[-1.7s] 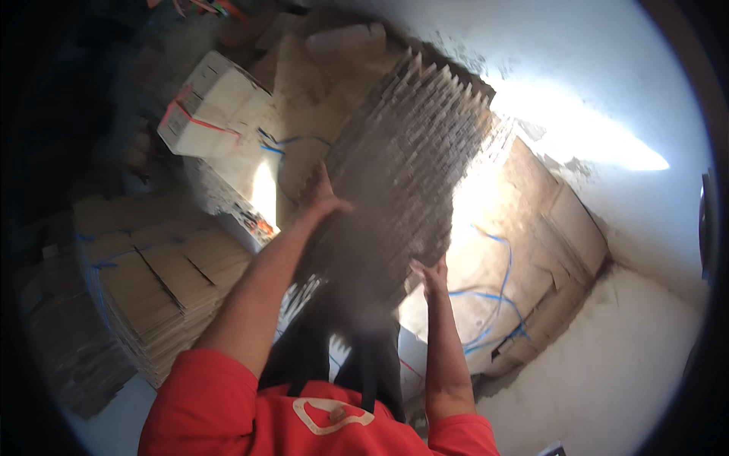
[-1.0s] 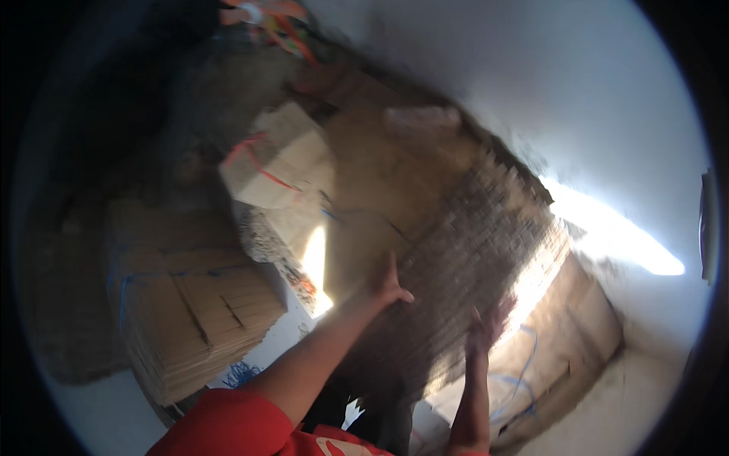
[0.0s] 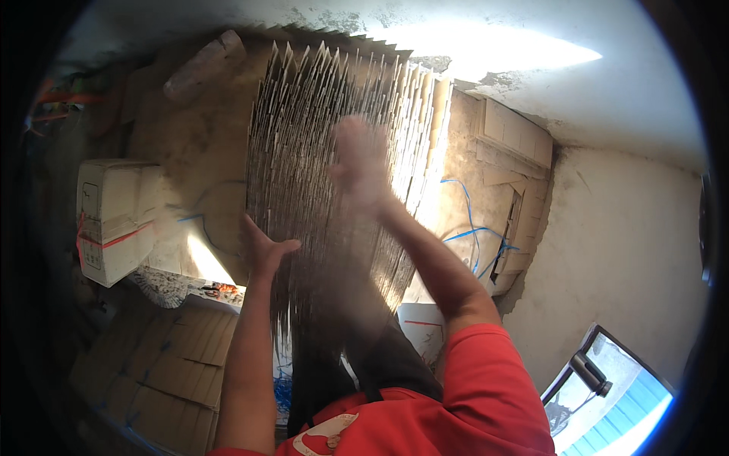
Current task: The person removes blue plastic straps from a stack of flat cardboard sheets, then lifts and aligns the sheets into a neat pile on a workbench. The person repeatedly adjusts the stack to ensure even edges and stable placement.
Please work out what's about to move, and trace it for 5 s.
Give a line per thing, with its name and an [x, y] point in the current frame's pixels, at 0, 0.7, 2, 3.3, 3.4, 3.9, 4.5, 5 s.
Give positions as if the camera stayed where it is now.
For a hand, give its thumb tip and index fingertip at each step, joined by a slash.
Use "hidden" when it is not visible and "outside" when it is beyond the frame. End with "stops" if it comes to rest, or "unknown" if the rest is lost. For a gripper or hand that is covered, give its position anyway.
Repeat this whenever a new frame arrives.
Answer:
large stack of flat cardboard sheets: [336, 182] [339, 197] [335, 204] [329, 211] stops
left hand: [297, 245]/[242, 214] [299, 240]/[246, 211] [310, 243]/[275, 219] [307, 245]/[278, 228] [307, 245]/[278, 228] [309, 247]/[279, 225] [308, 247]/[276, 224] [303, 255]/[271, 225]
right hand: [333, 166]/[340, 124] [348, 239]/[351, 197] [268, 212]/[267, 197] [264, 223]/[273, 213] stops

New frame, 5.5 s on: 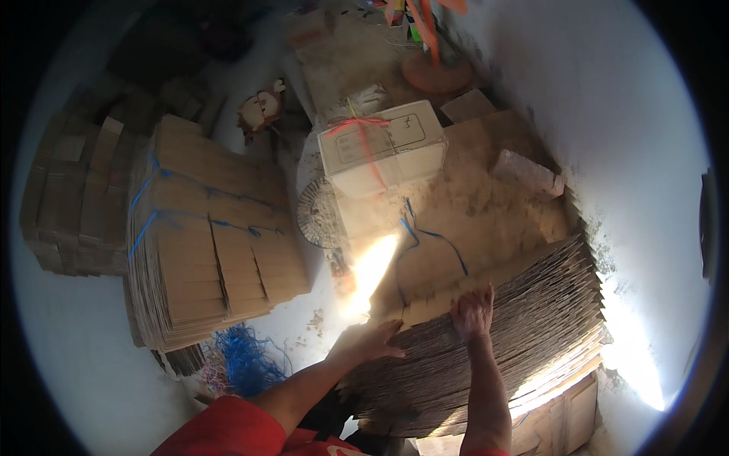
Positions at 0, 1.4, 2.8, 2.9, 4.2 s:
large stack of flat cardboard sheets: [484, 348] [481, 350] [504, 347] stops
left hand: [402, 357]/[398, 321] [348, 389]/[348, 349] [461, 340]/[452, 300] [461, 341]/[452, 299] [457, 344]/[446, 297]

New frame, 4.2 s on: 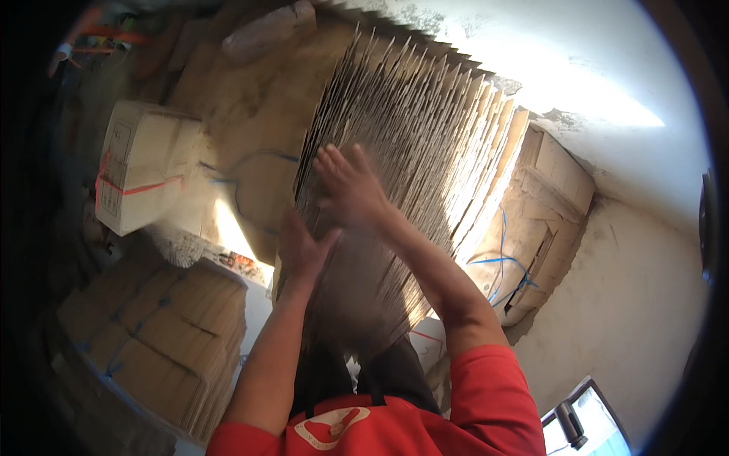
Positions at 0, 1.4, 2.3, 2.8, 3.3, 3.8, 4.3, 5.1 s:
left hand: [341, 232]/[289, 205] [294, 219]/[263, 191] [301, 221]/[267, 187] [315, 213]/[294, 179] [344, 219]/[292, 181] [341, 212]/[292, 176] [334, 211]/[289, 180] [327, 211]/[284, 182]

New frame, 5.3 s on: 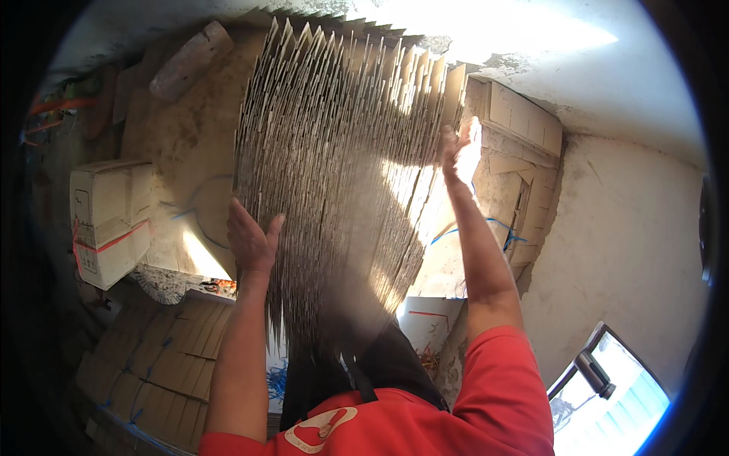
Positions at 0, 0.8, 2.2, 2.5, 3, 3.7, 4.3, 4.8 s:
right hand: [445, 125]/[474, 119] [437, 88]/[457, 84] [430, 90]/[459, 81] [433, 82]/[460, 81] [440, 88]/[472, 87] [433, 90]/[462, 88] [430, 81]/[434, 86] [420, 80]/[434, 64]

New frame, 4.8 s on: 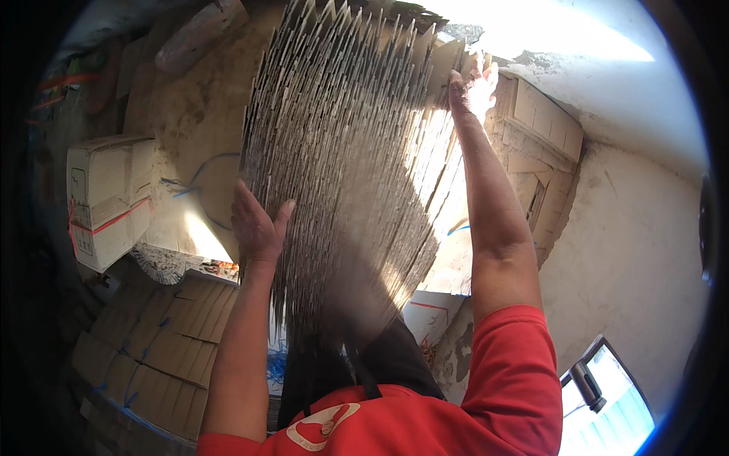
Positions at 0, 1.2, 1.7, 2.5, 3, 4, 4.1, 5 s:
large stack of flat cardboard sheets: [347, 171] [354, 171] [356, 168] [361, 169] [364, 170] [360, 172] [354, 174] [361, 199]
right hand: [453, 69]/[470, 54] [406, 61]/[383, 48] [402, 53]/[357, 29] [386, 46]/[350, 27] [344, 29]/[321, 20] [320, 242]/[310, 213] [317, 245]/[308, 216] [262, 225]/[257, 209]

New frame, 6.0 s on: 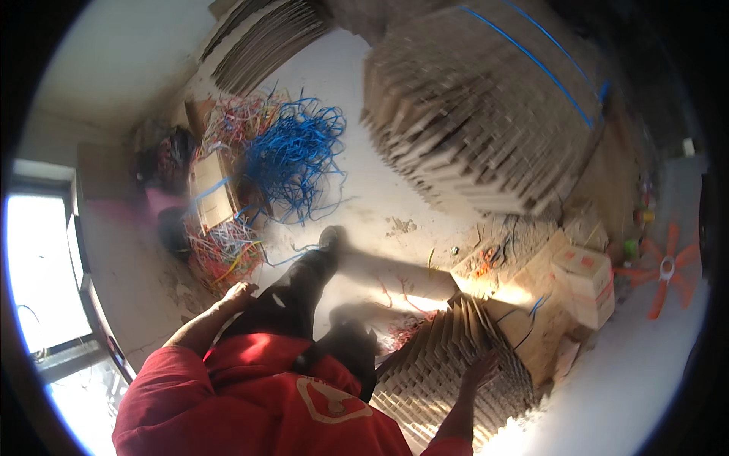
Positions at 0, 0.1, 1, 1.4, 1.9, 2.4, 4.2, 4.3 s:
batch of slotted cardboard sheets: [271, 43] [271, 43] [271, 43] [271, 43] [271, 43] [267, 41] [253, 30] [253, 30]
left hand: [257, 298]/[257, 290] [253, 288]/[256, 282] [226, 94]/[222, 80] [226, 34]/[220, 21] [266, 25]/[265, 10] [261, 18]/[266, 6] [246, 15]/[252, 5] [245, 15]/[251, 5]
right hand: [478, 357]/[493, 351] [467, 355]/[483, 346] [342, 182]/[347, 186] [299, 59]/[303, 62] [283, 34]/[284, 37] [272, 14]/[280, 14] [269, 24]/[282, 26] [269, 24]/[282, 26]

